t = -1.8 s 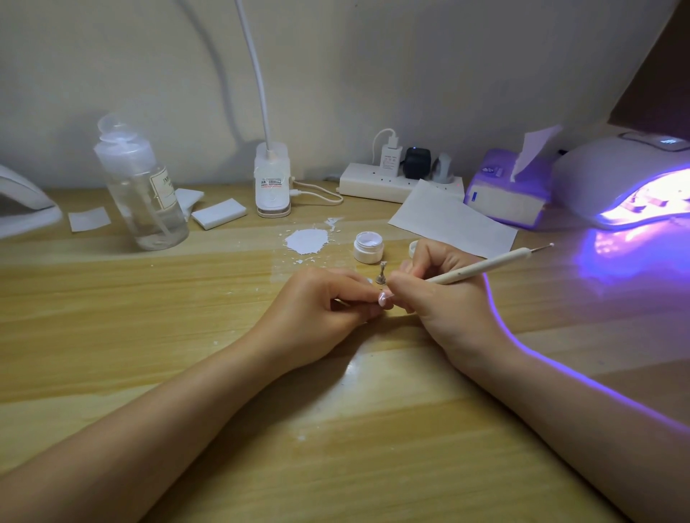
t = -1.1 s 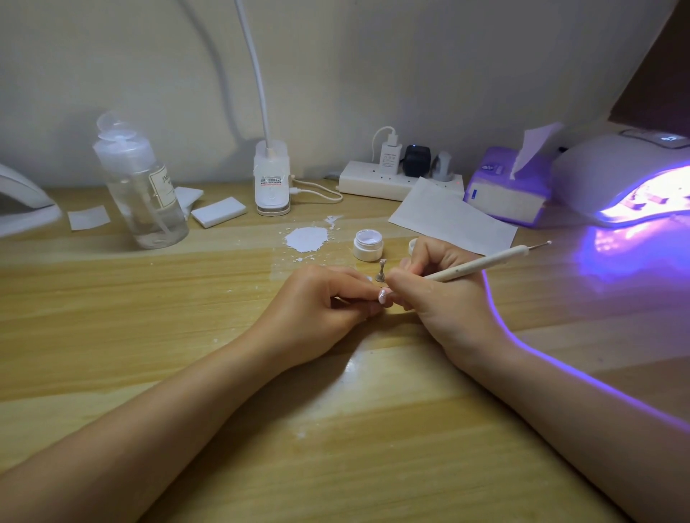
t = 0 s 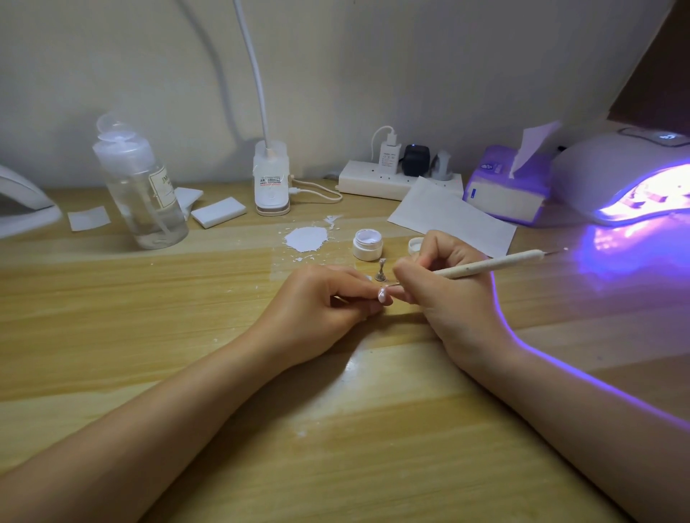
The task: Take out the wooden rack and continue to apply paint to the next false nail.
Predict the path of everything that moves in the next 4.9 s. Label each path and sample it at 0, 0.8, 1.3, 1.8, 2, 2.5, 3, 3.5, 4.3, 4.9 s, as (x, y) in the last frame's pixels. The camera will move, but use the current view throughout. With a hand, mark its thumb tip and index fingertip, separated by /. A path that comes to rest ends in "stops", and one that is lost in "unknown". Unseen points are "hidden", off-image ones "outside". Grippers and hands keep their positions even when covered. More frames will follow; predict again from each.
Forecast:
white dotting pen: (480, 266) (417, 179) (392, 190) (473, 266) (476, 266) (470, 260) stops
pink false nail on metal stand: (383, 295) (372, 274) (373, 276) (375, 281) (377, 283) (378, 288) stops
left hand: (379, 304)/(398, 288) (370, 282)/(386, 275) (369, 283)/(383, 277) (374, 291)/(389, 279) (376, 293)/(395, 271) (382, 296)/(400, 270) (377, 303)/(391, 290) (378, 302)/(397, 271) (379, 300)/(390, 292) (376, 302)/(388, 292)
right hand: (384, 262)/(421, 275) (359, 197)/(389, 204) (359, 216)/(377, 216) (385, 227)/(401, 249) (378, 234)/(418, 271) (382, 270)/(412, 283) (379, 271)/(409, 285) stops

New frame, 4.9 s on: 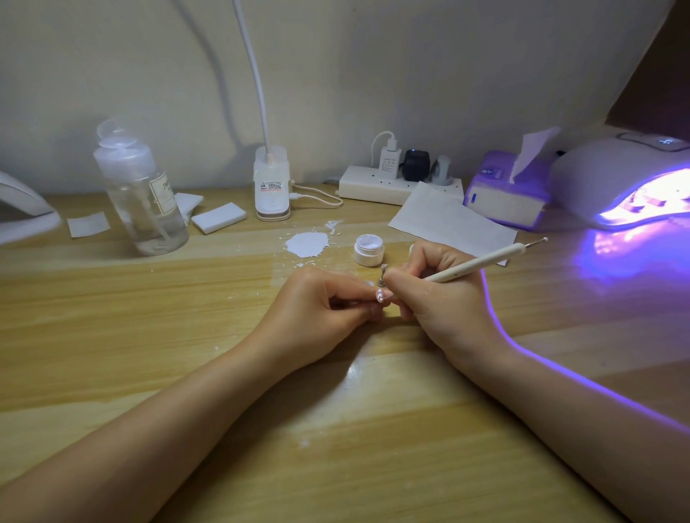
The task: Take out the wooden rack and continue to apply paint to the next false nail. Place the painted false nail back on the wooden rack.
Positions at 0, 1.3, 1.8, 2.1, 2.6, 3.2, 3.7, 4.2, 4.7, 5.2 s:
white dotting pen: (470, 265) (470, 266) (477, 267) (473, 267) (472, 265) (475, 267) (471, 267) (481, 269) (535, 256) (446, 289)
pink false nail on metal stand: (381, 294) (381, 295) (381, 297) (382, 298) (382, 297) (381, 298) (382, 299) (382, 299) (365, 265) (357, 264)
left hand: (378, 307)/(390, 298) (381, 304)/(402, 271) (377, 309)/(394, 298) (377, 309)/(403, 286) (379, 309)/(409, 271) (381, 311)/(403, 285) (379, 309)/(405, 292) (379, 309)/(402, 290) (367, 272)/(379, 258) (363, 280)/(368, 268)
right hand: (381, 277)/(409, 291) (382, 274)/(413, 291) (391, 261)/(418, 279) (385, 269)/(414, 287) (385, 270)/(414, 287) (387, 266)/(416, 282) (383, 266)/(411, 283) (391, 258)/(419, 279) (472, 197)/(444, 250) (384, 274)/(410, 253)

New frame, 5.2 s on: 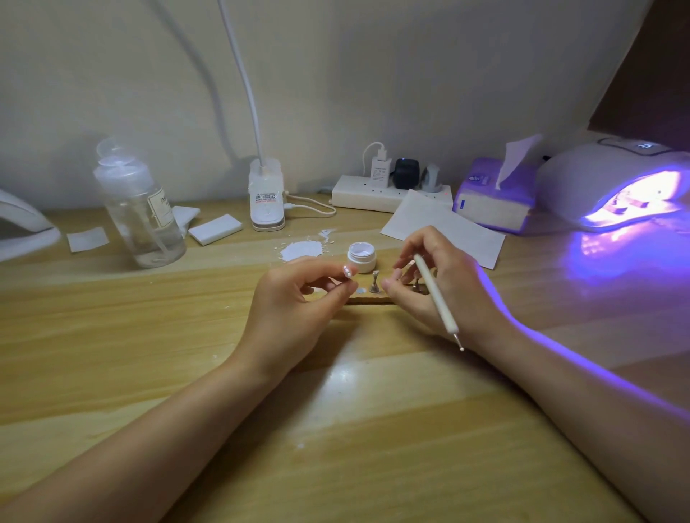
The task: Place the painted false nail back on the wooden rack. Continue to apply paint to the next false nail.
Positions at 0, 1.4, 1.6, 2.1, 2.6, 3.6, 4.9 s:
white dotting pen: (434, 293) (432, 308) (434, 314) (435, 321) (429, 328) (389, 206) (381, 207)
pink false nail on metal stand: (348, 272) (348, 287) (348, 273) stops
pink false nail on metal stand: (396, 275) (388, 285) (388, 285) (383, 281) (369, 278) (352, 270) (367, 279)
left hand: (355, 287)/(360, 275) (369, 303)/(363, 261) (365, 302)/(364, 264) (377, 306)/(377, 260) (375, 287)/(387, 280) (362, 272)/(366, 276) (374, 286)/(376, 283)
right hand: (375, 280)/(399, 260) (367, 291)/(390, 273) (373, 291)/(392, 277) (370, 285)/(389, 273) (358, 287)/(379, 274) (355, 218)/(380, 224) (351, 228)/(369, 229)

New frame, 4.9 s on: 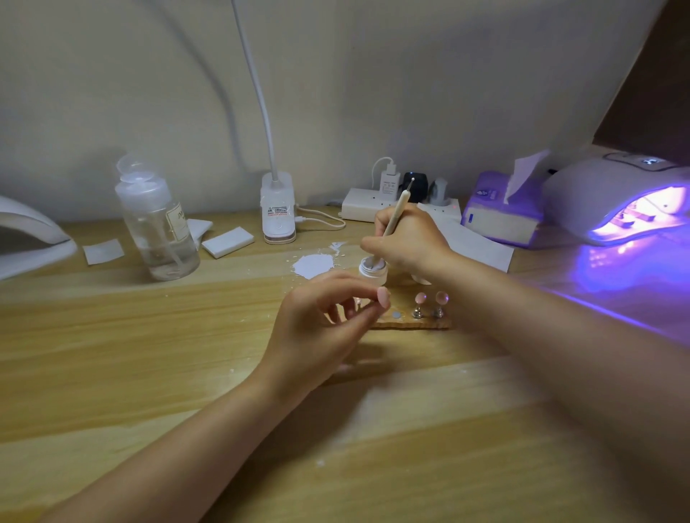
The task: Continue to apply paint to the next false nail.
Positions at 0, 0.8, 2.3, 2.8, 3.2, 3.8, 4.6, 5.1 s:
white dotting pen: (392, 222) (399, 223) (485, 296) (479, 295) stops
pink false nail on metal stand: (384, 297) (401, 328) (390, 324) stops
left hand: (389, 302)/(392, 300) (405, 323)/(402, 329) (393, 331)/(397, 329) (397, 333)/(400, 330) (400, 332)/(400, 330) (398, 334)/(398, 330) stops
right hand: (363, 243)/(381, 244) (370, 240)/(385, 245) (386, 275)/(421, 309) (392, 289)/(421, 320) (390, 288)/(421, 317) (390, 289)/(417, 320) stops

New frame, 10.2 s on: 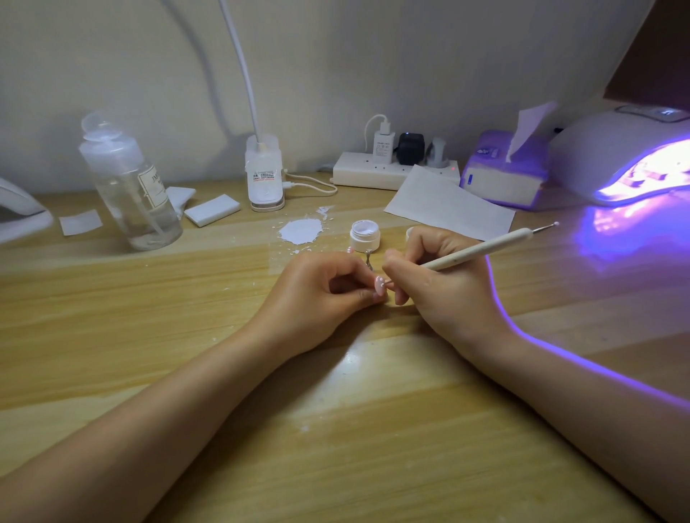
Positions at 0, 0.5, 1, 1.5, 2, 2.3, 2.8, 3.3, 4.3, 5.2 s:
white dotting pen: (472, 252) (471, 252) (472, 253) (471, 252) (477, 251) (473, 252) (471, 252) (469, 251) (489, 265) (476, 251)
left hand: (386, 297)/(390, 294) (385, 297)/(389, 293) (385, 295)/(387, 293) (387, 295)/(389, 292) (388, 296)/(390, 294) (385, 295)/(387, 294) (385, 297)/(389, 294) (386, 294)/(389, 291) (393, 285)/(401, 281) (385, 294)/(407, 289)
right hand: (379, 256)/(407, 283) (380, 259)/(407, 282) (378, 257)/(407, 282) (380, 259)/(409, 284) (385, 253)/(412, 276) (382, 265)/(409, 284) (379, 265)/(407, 285) (376, 263)/(407, 285) (389, 225)/(412, 227) (381, 248)/(418, 271)

